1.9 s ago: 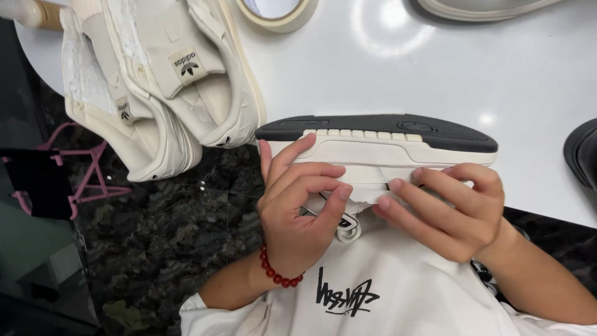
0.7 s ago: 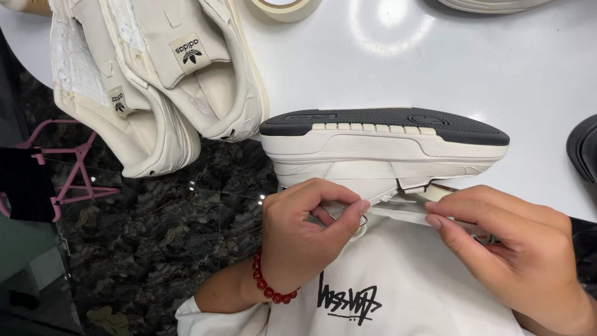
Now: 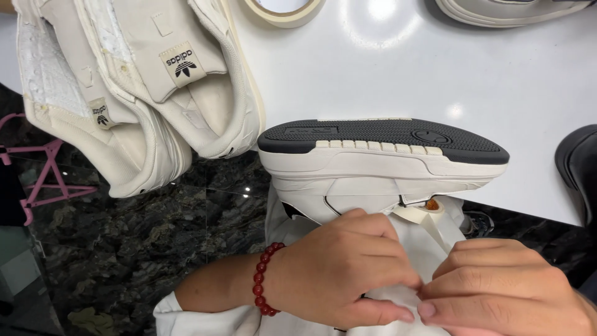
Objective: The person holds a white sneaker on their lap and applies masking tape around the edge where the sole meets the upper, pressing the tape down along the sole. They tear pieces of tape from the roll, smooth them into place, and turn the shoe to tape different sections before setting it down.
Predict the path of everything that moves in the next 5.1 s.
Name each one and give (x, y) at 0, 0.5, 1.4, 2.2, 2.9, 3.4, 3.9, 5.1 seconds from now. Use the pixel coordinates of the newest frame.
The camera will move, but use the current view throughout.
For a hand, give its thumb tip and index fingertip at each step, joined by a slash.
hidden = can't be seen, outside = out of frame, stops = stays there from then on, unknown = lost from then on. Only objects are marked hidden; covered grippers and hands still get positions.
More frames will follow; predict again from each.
narrow masking tape roll with orange core: (420, 210) (466, 221) (488, 304) (563, 274) (552, 261) (535, 259) (531, 258) (537, 259)
left hand: (403, 324)/(403, 292) outside outside (363, 203)/(346, 195) (356, 193)/(340, 192) (355, 190)/(347, 189) (356, 187)/(344, 187) (355, 211)/(352, 196)
right hand: (436, 327)/(425, 305) (458, 276)/(469, 256) (518, 291)/(510, 285) (516, 224)/(522, 217) (517, 234)/(520, 225) (504, 228)/(507, 225) (502, 230)/(508, 226) (520, 243)/(522, 236)

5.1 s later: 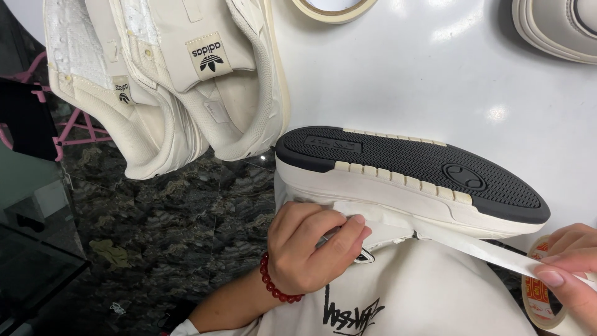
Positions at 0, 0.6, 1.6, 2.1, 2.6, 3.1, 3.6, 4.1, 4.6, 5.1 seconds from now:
white sneaker with black sole: (403, 189) (402, 185) (390, 197) (389, 196) (392, 187) (391, 182) (394, 182) (397, 180) (399, 178) (401, 174)
narrow masking tape roll with orange core: (555, 294) (552, 295) (525, 278) (518, 277) (512, 263) (504, 255) (519, 264) (517, 262) (511, 257) (511, 250)
left hand: (364, 229)/(362, 218) (362, 224)/(371, 204) (367, 231)/(387, 222) (365, 236)/(395, 223) (367, 223)/(408, 213) (381, 220)/(418, 215) (364, 229)/(414, 215) (367, 228)/(410, 213) (373, 228)/(419, 217) (383, 230)/(443, 210)
right hand: (541, 274)/(544, 266) (537, 265)/(537, 261) (529, 244)/(525, 237) (527, 242)/(519, 239) (525, 222)/(524, 227) (522, 213)/(522, 221) (509, 220)/(508, 221) (516, 227)/(516, 225) (515, 223)/(520, 222) (525, 212)/(528, 210)

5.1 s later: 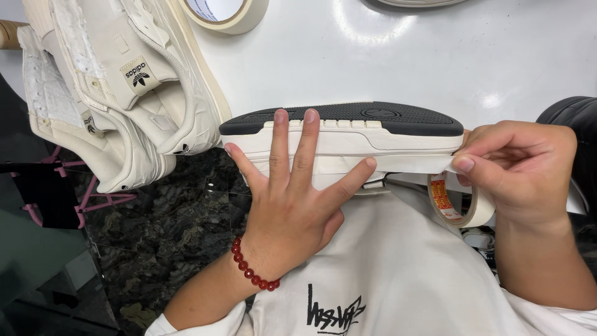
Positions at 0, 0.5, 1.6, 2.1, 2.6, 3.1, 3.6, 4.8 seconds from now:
white sneaker with black sole: (340, 147) (336, 144) (336, 145) (338, 144) (344, 143) (351, 140) (344, 139) (426, 270)
narrow masking tape roll with orange core: (461, 196) (451, 194) (478, 192) (471, 191) (476, 198) (513, 180) (490, 183) outside
left hand: (345, 205)/(377, 167) (358, 194)/(377, 157) (339, 182)/(374, 172) (351, 185)/(386, 164) (381, 171)/(396, 152) (380, 186)/(405, 153) (380, 179)/(406, 156) (406, 305)/(424, 324)
right hand: (462, 157)/(465, 156) (452, 156)/(457, 159) (453, 149)/(462, 146) (447, 149)/(455, 146) (455, 153)/(460, 146) (472, 146)/(476, 142) (451, 149)/(451, 151) (514, 306)/(541, 304)

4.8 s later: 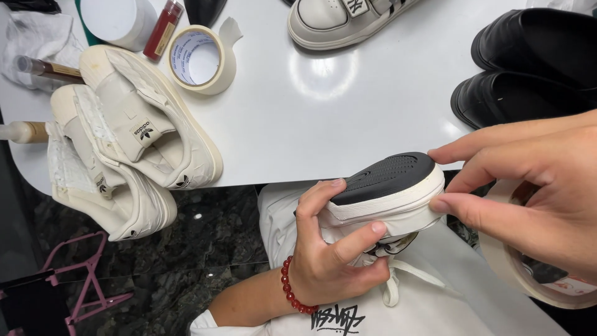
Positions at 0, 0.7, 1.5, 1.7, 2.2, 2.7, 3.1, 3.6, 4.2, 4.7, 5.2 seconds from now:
white sneaker with black sole: (378, 203) (364, 218) (368, 223) (370, 223) (368, 223) (363, 215) (358, 218) stops
narrow masking tape roll with orange core: (541, 243) (518, 288) (531, 296) (536, 297) (517, 299) (504, 296) (505, 289) (498, 293) (484, 287) (477, 267) (436, 256)
left hand: (383, 254)/(378, 227) (392, 256)/(369, 242) (386, 266)/(370, 249) (387, 268)/(372, 251) (384, 276)/(372, 259) (385, 251)/(363, 231) (373, 243)/(369, 243) (375, 247)/(356, 234) (374, 249)/(358, 237) (359, 247)/(356, 237) (351, 267)/(338, 187)
right hand: (442, 204)/(461, 198) (425, 246)/(445, 247) (435, 249)/(455, 247) (438, 247)/(453, 240) (431, 246)/(450, 251) (421, 241)/(433, 245) (434, 243)/(439, 243) (422, 249)/(431, 253) (413, 241)/(426, 244) (416, 233)/(423, 229) (404, 240)/(402, 238)

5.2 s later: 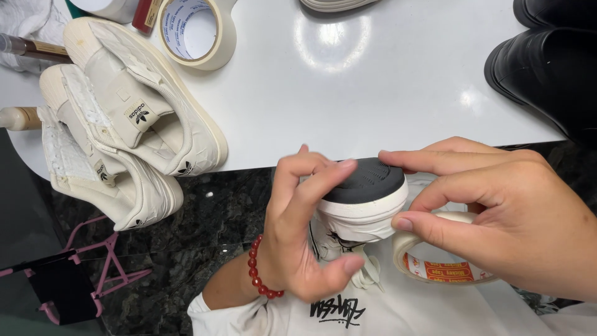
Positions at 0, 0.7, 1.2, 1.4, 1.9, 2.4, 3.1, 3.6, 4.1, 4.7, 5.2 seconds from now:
white sneaker with black sole: (359, 207) (365, 211) (375, 210) (372, 208) (363, 205) (357, 198) (354, 198) (342, 207) (340, 203) (355, 193) (362, 187)
narrow masking tape roll with orange core: (448, 248) (455, 242) (465, 262) (455, 256) (436, 232) (414, 210) (439, 55) (421, 74) (453, 25) stops
left hand: (350, 259)/(335, 169) (358, 232)/(370, 187) (364, 230)/(394, 178) (373, 228)/(401, 180) (378, 212)/(379, 193) (359, 199)/(365, 185) (322, 201)/(344, 189) (314, 197)/(331, 179) (310, 189)/(327, 170) (344, 220)/(354, 195) (350, 212)/(356, 191)
right hand: (411, 229)/(409, 226) (415, 244)/(420, 226) (397, 225)/(407, 234) (386, 222)/(403, 230) (389, 219)/(386, 222) (413, 191)/(400, 188) (437, 61)/(476, 24) (439, 81)/(538, 26) (459, 113)/(514, 73) (362, 242)/(368, 231) (376, 240)/(381, 232)

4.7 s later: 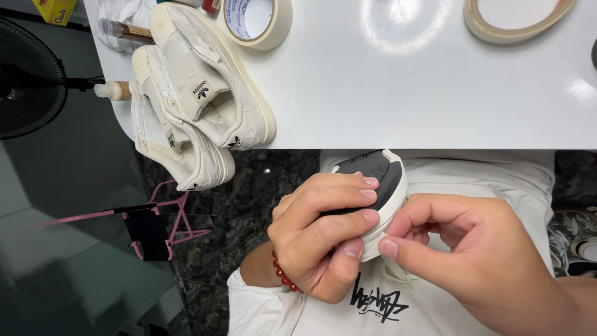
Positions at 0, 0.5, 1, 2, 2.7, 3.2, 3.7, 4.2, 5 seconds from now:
white sneaker with black sole: (373, 210) (382, 204) (386, 194) (384, 197) (374, 203) (373, 233) (421, 288) (407, 279) (468, 273)
left hand: (359, 235)/(371, 212) (367, 227)/(375, 207) (366, 226)/(377, 208) (366, 237)/(372, 209) (366, 215)/(348, 205) (370, 215)/(360, 211) (397, 205)/(395, 188) (356, 236)/(373, 239) (384, 285)/(422, 200)
right hand: (388, 251)/(396, 241) (399, 255)/(405, 248) (397, 256)/(398, 241) (401, 227)/(404, 226) (380, 223)/(370, 170) (391, 229)/(379, 166) (438, 210)/(407, 135) (455, 202)/(404, 155) (418, 235)/(413, 174)

